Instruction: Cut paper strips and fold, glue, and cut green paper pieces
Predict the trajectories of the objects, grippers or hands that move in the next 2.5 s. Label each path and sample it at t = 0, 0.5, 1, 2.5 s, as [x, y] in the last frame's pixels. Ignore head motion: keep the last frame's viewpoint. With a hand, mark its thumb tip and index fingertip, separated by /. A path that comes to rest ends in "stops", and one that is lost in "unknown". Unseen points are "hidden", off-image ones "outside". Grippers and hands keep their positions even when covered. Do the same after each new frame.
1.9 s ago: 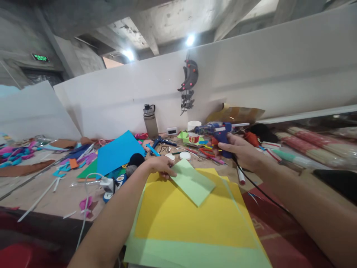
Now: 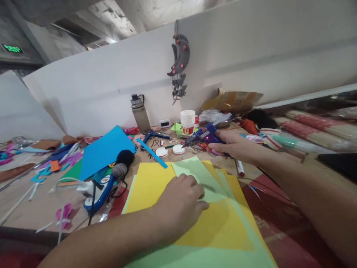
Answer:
folded light green paper: [201, 177] [201, 177] [202, 178] [192, 172]
left hand: [208, 204]/[201, 200] [210, 205]/[201, 197] [207, 205]/[202, 202] [191, 194]/[196, 196]

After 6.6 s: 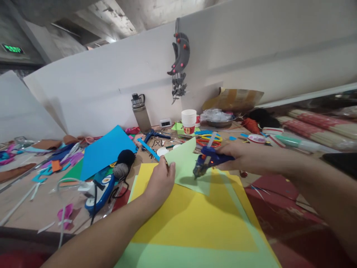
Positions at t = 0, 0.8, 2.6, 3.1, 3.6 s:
blue hot glue gun: [208, 159] [211, 149] hidden hidden [210, 161]
right hand: [212, 166]/[214, 167] [215, 157]/[214, 156] unknown

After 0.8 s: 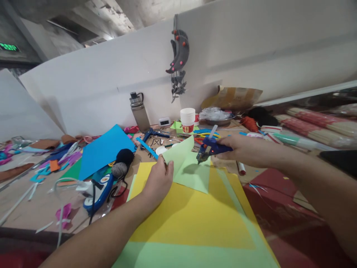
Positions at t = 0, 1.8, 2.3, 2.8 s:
blue hot glue gun: [210, 147] hidden hidden [208, 159]

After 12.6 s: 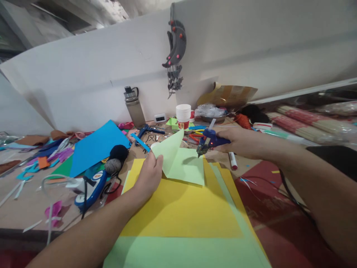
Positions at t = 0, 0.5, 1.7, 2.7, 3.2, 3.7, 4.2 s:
folded light green paper: [180, 159] [178, 158] [174, 154] [175, 159] [178, 159] [179, 160] [180, 161]
blue hot glue gun: hidden [204, 140] [185, 155] [195, 152] [200, 150] [204, 161] [209, 151]
left hand: [161, 154]/[162, 159] [159, 153]/[159, 158] [160, 153]/[161, 150] [160, 153]/[162, 152] [161, 154]/[162, 155] [164, 156]/[164, 154] [164, 156]/[163, 158]

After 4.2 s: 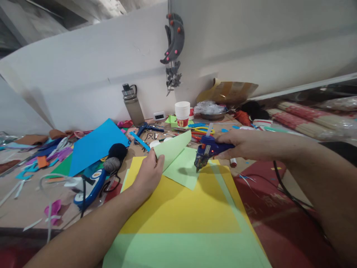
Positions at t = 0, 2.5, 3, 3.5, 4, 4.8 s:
folded light green paper: [179, 159] [195, 170] [190, 172] [183, 169] [181, 146] [175, 149]
blue hot glue gun: [208, 149] [216, 116] [215, 116] [235, 124] [235, 127] [236, 132]
left hand: [162, 154]/[162, 156] [194, 195]/[197, 177] [180, 168]/[176, 151] [179, 159]/[176, 155] [173, 143]/[175, 138] [166, 145]/[167, 141]
right hand: [215, 156]/[213, 158] [211, 127]/[214, 128] [210, 124]/[213, 125] [226, 124]/[230, 125] unknown

